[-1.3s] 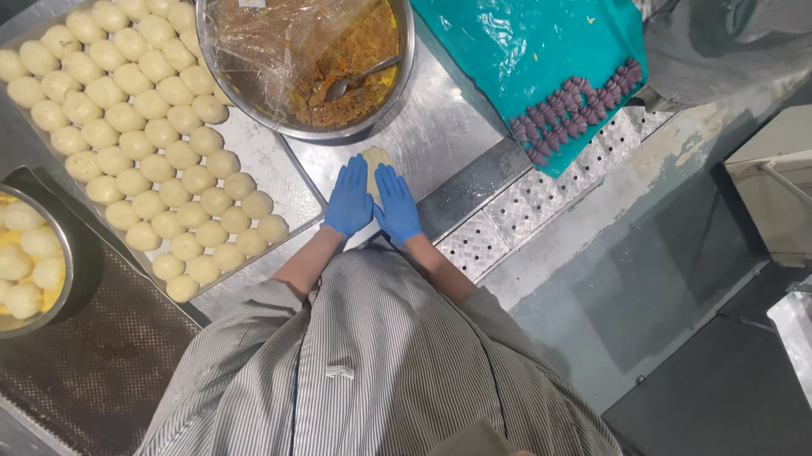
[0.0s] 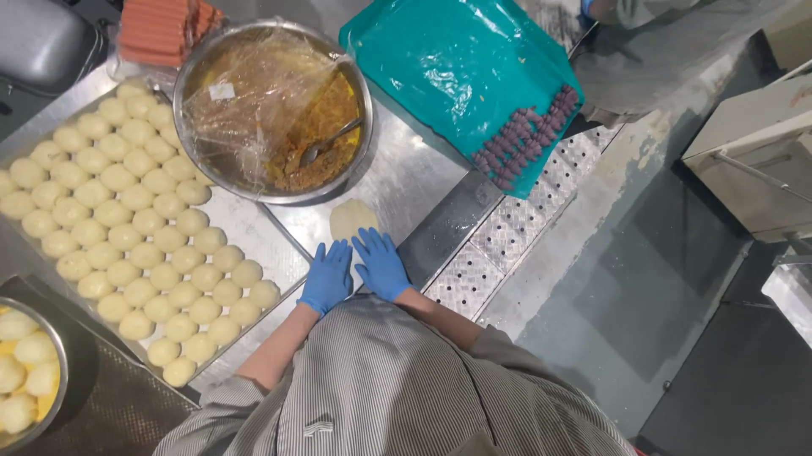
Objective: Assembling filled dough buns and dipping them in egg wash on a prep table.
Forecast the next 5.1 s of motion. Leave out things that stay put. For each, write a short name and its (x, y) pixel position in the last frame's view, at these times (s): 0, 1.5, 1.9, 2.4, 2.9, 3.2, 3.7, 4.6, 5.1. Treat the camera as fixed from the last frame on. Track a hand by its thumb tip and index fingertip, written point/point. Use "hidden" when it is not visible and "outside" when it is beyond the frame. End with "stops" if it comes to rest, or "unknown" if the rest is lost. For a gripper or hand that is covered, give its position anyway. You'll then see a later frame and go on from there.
dough piece shaped into a filled bun: (354, 224) (363, 230) (361, 262) (359, 199) (373, 208) (341, 239) (290, 261) (262, 257) (255, 260)
metal spoon: (329, 142) (329, 142) (329, 142) (329, 142) (329, 142) (329, 142) (339, 153) (332, 173) (332, 170)
left hand: (347, 276)/(347, 247) (356, 213)/(350, 212) (355, 240)/(350, 231) (341, 208)/(357, 155) (348, 228)/(372, 184) (332, 251)/(351, 223) (279, 274)/(291, 247) (225, 267)/(247, 239) (223, 274)/(238, 244)
right hand: (356, 267)/(354, 237) (372, 243)/(369, 223) (359, 248)/(364, 237) (399, 200)/(411, 165) (395, 172)/(401, 166) (328, 242)/(344, 191) (364, 131)/(364, 130) (345, 173)/(350, 174) (342, 172)/(345, 171)

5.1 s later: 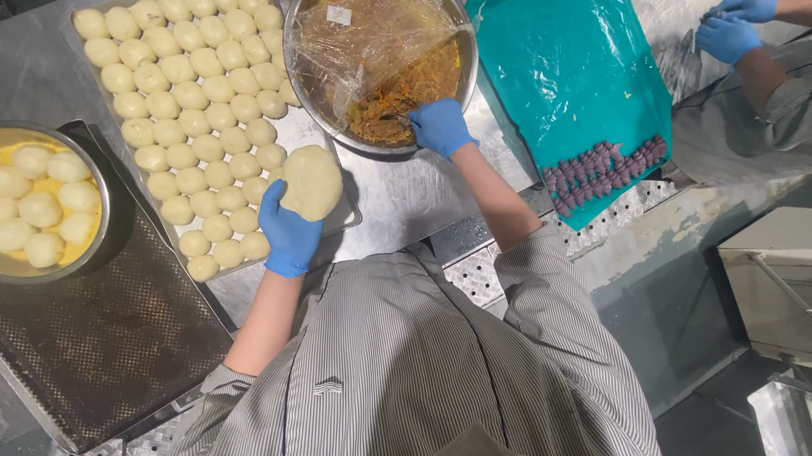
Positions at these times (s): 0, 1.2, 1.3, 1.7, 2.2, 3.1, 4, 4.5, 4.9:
dough piece shaped into a filled bun: (311, 182) (301, 177) (299, 177) (303, 177) (306, 179) (379, 116) (319, 161) (322, 160) (365, 135)
metal spoon: (402, 118) (401, 120) (404, 117) (407, 121) (409, 130) (404, 115) (404, 137) (416, 129) (391, 130)
left hand: (278, 186)/(299, 161) (280, 185)/(299, 159) (281, 186)/(295, 159) (281, 183)/(297, 155) (282, 186)/(298, 161) (353, 111)/(373, 92) (310, 163)/(316, 141) (307, 159)/(323, 139) (347, 134)/(363, 114)
right hand: (414, 123)/(416, 123) (413, 119)/(410, 119) (417, 113)/(418, 114) (418, 121)/(419, 124) (418, 133)/(420, 134) (426, 144)/(424, 125) (409, 139)/(412, 141) (431, 131)/(430, 128) (414, 155)/(411, 137)

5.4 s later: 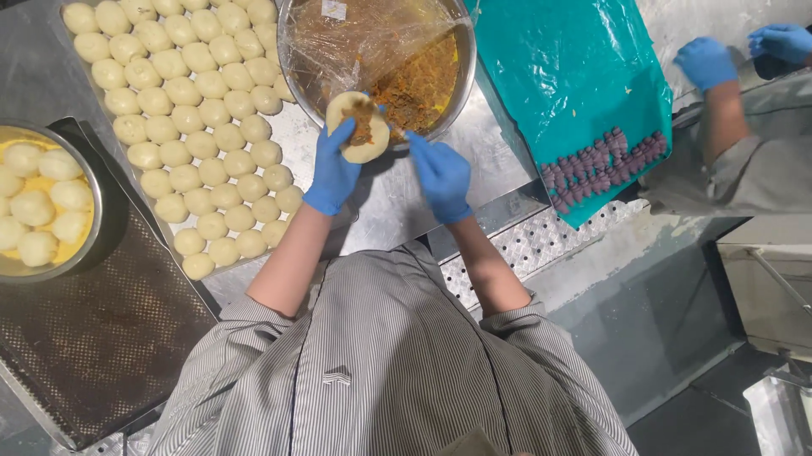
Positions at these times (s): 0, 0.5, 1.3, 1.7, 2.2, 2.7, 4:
dough piece shaped into a filled bun: (357, 127) (356, 152) (405, 178) (416, 197) (399, 230) (428, 197) (461, 198)
metal spoon: (391, 127) (436, 108) stops
left hand: (343, 121)/(357, 101) (355, 151)/(361, 118) (409, 174)/(417, 139) (412, 197)/(420, 134) (418, 199)/(410, 165) (418, 198)/(428, 165) (450, 201)/(467, 157)
right hand: (412, 149)/(409, 130) (395, 153)/(398, 141) (426, 186)/(425, 170) (432, 201)/(426, 191) (420, 222)/(419, 211) (439, 210)/(430, 197) (464, 201)/(466, 198)

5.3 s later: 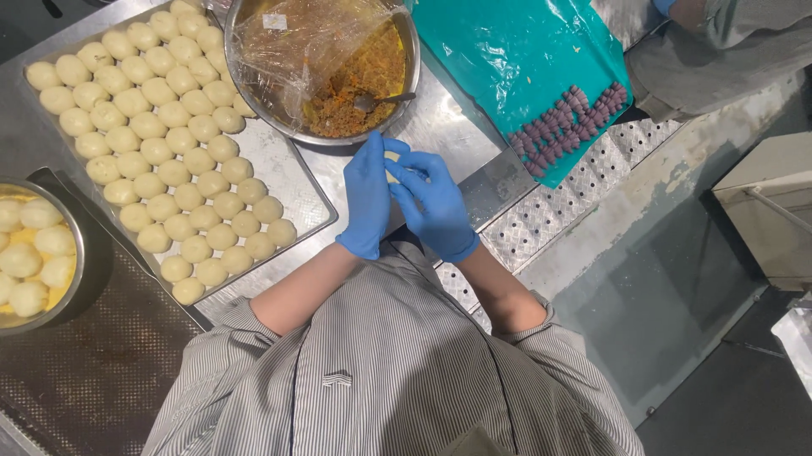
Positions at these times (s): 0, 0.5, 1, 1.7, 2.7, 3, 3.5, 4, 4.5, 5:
dough piece shaped into a filled bun: (392, 166) (389, 161) (371, 143) (385, 178) (279, 314) (252, 349) (111, 396) (83, 393) (179, 379) (146, 342)
steel bowl of yellow coating: (18, 257) (18, 257) (18, 257) (18, 257) (18, 257) (18, 257) (18, 257) (31, 271) (70, 339) (84, 352)
round filled dough bun: hidden hidden hidden hidden (21, 242) (21, 242) (21, 242) (21, 242) (21, 242) (124, 298)
left hand: (373, 136)/(400, 152) (372, 150)/(389, 139) (361, 139)/(360, 114) (353, 158)/(386, 134) (286, 260)/(252, 238) (222, 334)/(229, 294) (71, 396)/(80, 375) (40, 387)/(52, 369) (166, 365)/(163, 358) (81, 399)/(60, 411)
right hand: (401, 186)/(392, 163) (399, 170)/(394, 137) (379, 211)/(377, 170) (389, 198)/(392, 165) (253, 336)/(193, 293) (215, 370)/(169, 352) (132, 293)/(131, 279) (113, 261)/(120, 257) (105, 310)/(64, 281) (133, 314)/(111, 307)

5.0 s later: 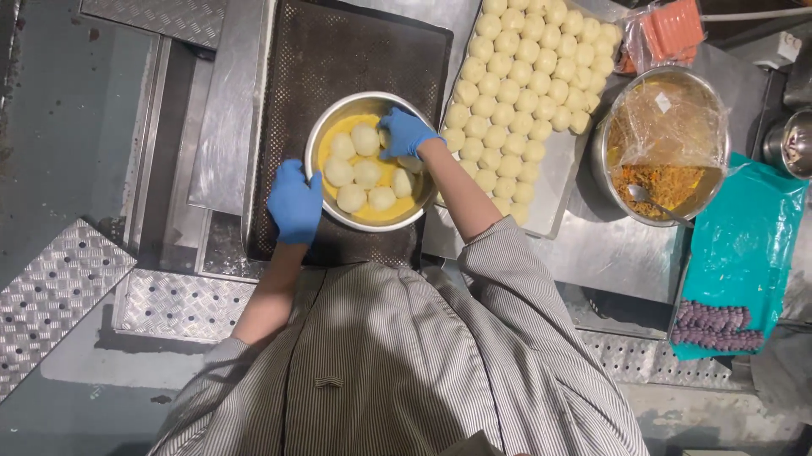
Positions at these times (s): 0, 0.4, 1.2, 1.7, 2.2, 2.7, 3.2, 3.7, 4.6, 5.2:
dough piece shaped into a filled bun: (358, 174) (375, 141) (343, 156) (338, 152) (341, 152) (343, 152) (347, 149) (347, 150) (374, 132) (400, 129)
round filled dough bun: (386, 137) (392, 142) (364, 148) (366, 148) (368, 149) (372, 145) (379, 151) (378, 138) (408, 156) (402, 160)
left hand: (321, 175)/(301, 165) (376, 154)/(373, 123) (349, 174)/(336, 144) (344, 172)/(324, 141) (346, 170)/(326, 138) (347, 169)/(327, 137) (348, 168)/(330, 132) (347, 168)/(330, 131) (374, 137)/(367, 113) (393, 162)/(400, 145)
right hand: (386, 157)/(377, 134) (392, 148)/(387, 133) (363, 166)/(356, 134) (371, 171)/(372, 159) (373, 161)/(365, 138) (394, 173)/(389, 128) (387, 163)/(363, 141) (379, 164)/(375, 119) (403, 176)/(419, 147) (403, 174)/(411, 152)

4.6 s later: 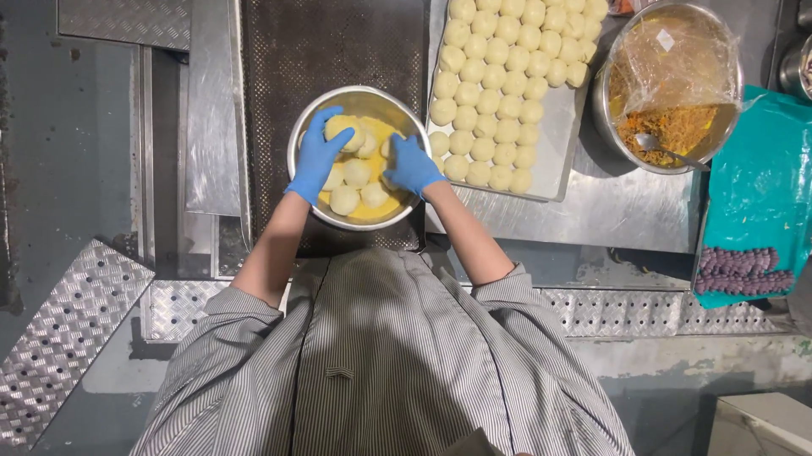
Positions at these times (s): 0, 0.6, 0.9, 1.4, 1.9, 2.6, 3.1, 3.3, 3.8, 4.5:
dough piece shaped into a filled bun: (343, 130) (370, 123) (376, 128) stops
round filled dough bun: (388, 148) (384, 153) (355, 123) (297, 62) (269, 16) outside stops
round filled dough bun: hidden hidden hidden hidden (387, 185) (378, 166) (377, 169) (377, 172) (352, 133) outside
left hand: (350, 133)/(339, 110) (375, 156)/(380, 138) (374, 158)/(375, 152) (314, 76)/(290, 51) (281, 40)/(259, 4) (283, 127)/(285, 111) (280, 138)/(279, 123) (300, 137)/(292, 117) (366, 151)/(356, 116) (282, 12)/outside
right hand: (388, 168)/(401, 136) (390, 166)/(394, 143) (395, 174)/(401, 163) (394, 187)/(391, 162) (388, 198)/(390, 164) (380, 194)/(378, 169) (379, 196)/(377, 174) (382, 183)/(377, 155) (393, 156)/(385, 114) (362, 183)/(369, 178)

